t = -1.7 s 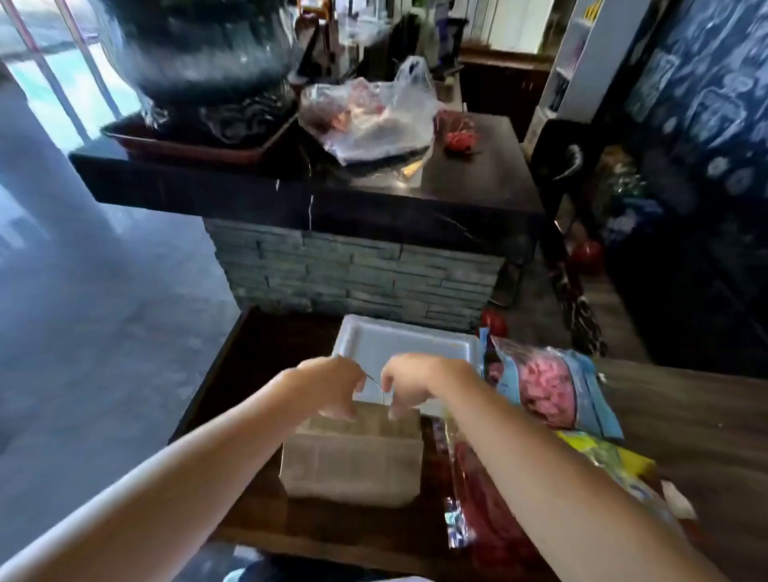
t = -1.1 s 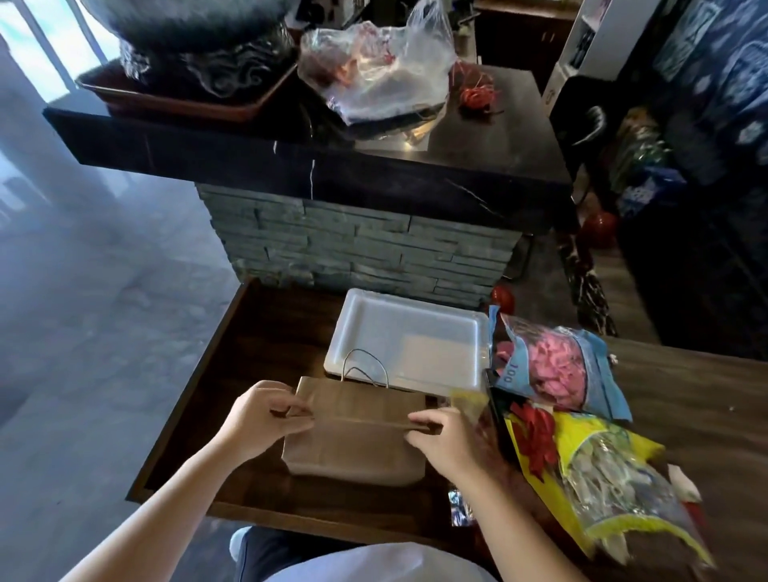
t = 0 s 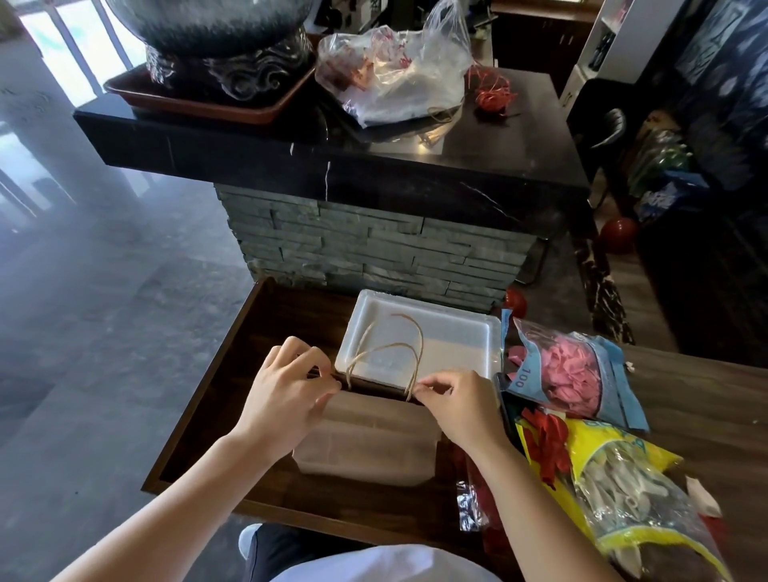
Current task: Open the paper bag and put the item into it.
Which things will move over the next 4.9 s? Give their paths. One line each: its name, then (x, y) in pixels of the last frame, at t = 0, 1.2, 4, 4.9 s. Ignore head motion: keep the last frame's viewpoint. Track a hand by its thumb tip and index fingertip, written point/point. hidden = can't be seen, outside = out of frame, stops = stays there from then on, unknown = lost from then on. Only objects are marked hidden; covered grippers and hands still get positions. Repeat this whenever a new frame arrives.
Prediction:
brown paper bag with handles: (366, 432) (375, 417) (371, 456) (346, 443)
small red box: hidden hidden (365, 443) (336, 424)
left hand: (333, 395)/(336, 392) (334, 469)/(359, 432) (341, 452)/(345, 435) (316, 441)/(299, 413)
right hand: (413, 385)/(414, 383) (380, 349)/(379, 354) (369, 424)/(375, 403) (367, 441)/(369, 433)

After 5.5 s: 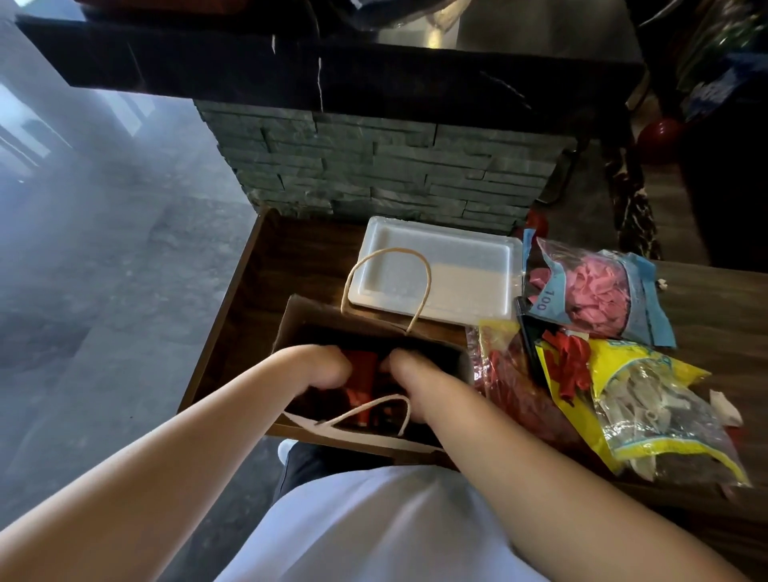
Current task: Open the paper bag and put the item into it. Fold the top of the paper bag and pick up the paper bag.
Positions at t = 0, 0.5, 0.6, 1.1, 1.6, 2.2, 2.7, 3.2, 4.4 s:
small red box: (359, 382) (366, 383) (366, 383) (358, 385) (361, 363) stops
left hand: (343, 370)/(345, 379) (355, 374)/(350, 378) (360, 366)/(356, 369) (360, 363)/(363, 365) (343, 311)/(362, 317) (305, 378)/(312, 347) (325, 338)/(327, 310) (288, 299)/(305, 290) (476, 336)/(471, 323)
right hand: (382, 357)/(369, 369) (389, 402)/(393, 399) (381, 401)/(387, 396) (410, 365)/(420, 362) (470, 360)/(453, 336) (431, 405)/(431, 373) (422, 377)/(438, 333) (455, 360)/(471, 319) (446, 367)/(438, 362)

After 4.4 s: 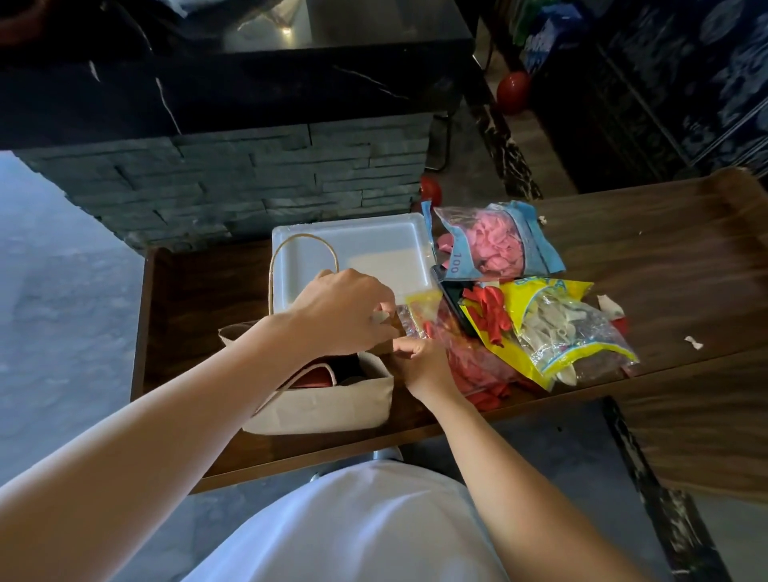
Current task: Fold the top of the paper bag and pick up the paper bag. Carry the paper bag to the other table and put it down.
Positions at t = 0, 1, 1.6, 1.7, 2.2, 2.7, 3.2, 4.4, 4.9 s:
brown paper bag with handles: (318, 384) (319, 378) (329, 392) (325, 393) (326, 390) (330, 388) (246, 400) hidden hidden
left hand: (401, 319)/(394, 308) (248, 380)/(230, 346) (289, 390)/(294, 377) (300, 404)/(306, 387) (257, 393)/(263, 380) (261, 398)/(282, 373) (152, 436)/(173, 404) unknown
right hand: (387, 353)/(379, 352) (378, 379)/(369, 352) (367, 364)/(381, 346) (335, 393)/(341, 373) (368, 388)/(366, 379) (374, 390)/(356, 369) (294, 370)/(270, 360) unknown

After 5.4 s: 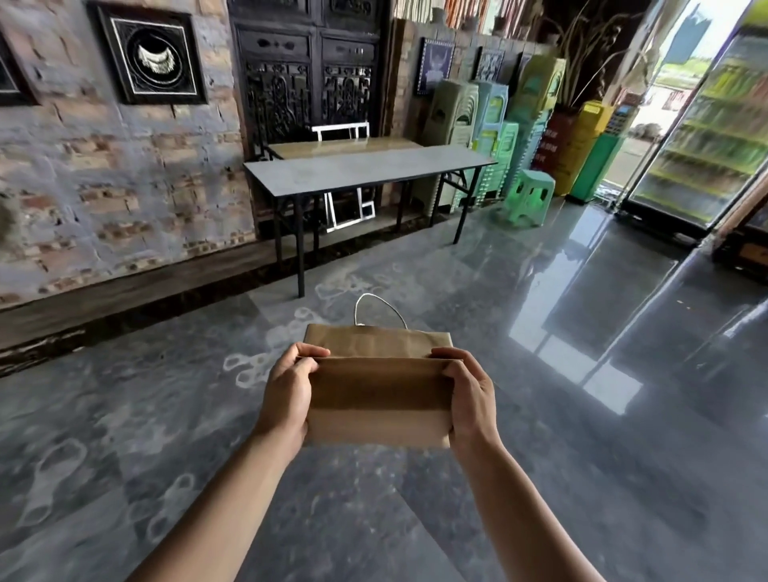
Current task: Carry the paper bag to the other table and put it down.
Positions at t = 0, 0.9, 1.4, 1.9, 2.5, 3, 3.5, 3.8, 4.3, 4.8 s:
brown paper bag with handles: (379, 386) (407, 209) (408, 174) (388, 138) (386, 126) (401, 114) (392, 112) (390, 108) (387, 110) (396, 114)
left hand: (314, 367)/(327, 358) (372, 202)/(381, 193) (382, 166)/(389, 159) (365, 134)/(371, 127) (367, 122)/(372, 115) (387, 108)/(390, 105) (377, 110)/(380, 106) (376, 106)/(379, 102) (373, 108)/(375, 105) (384, 112)/(385, 109)
right hand: (444, 374)/(426, 360) (436, 199)/(429, 196) (431, 167)/(426, 164) (407, 131)/(403, 130) (402, 122)/(398, 120) (415, 111)/(411, 110) (405, 108)/(401, 106) (403, 104)/(399, 103) (398, 106)/(394, 106) (404, 110)/(399, 111)

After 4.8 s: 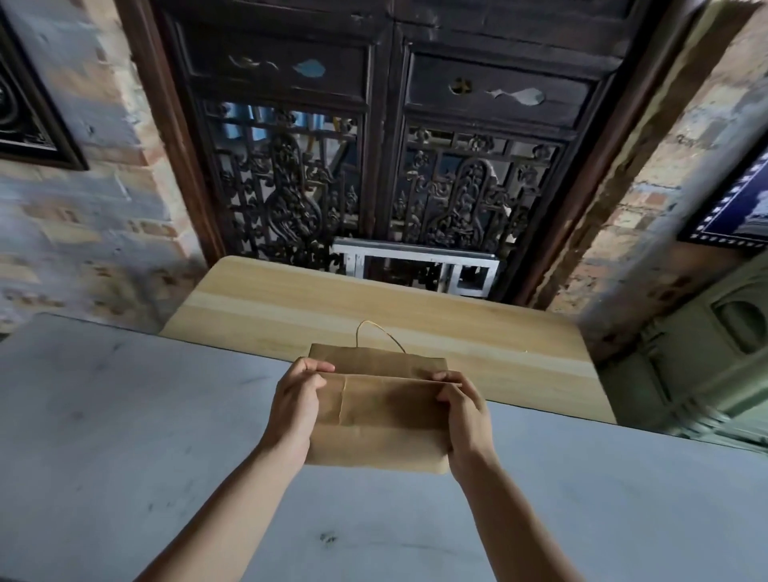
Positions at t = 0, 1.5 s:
brown paper bag with handles: (378, 409) (341, 492)
left hand: (322, 381)/(334, 372) (290, 464)/(311, 464)
right hand: (441, 399)/(429, 385) (407, 500)/(390, 478)

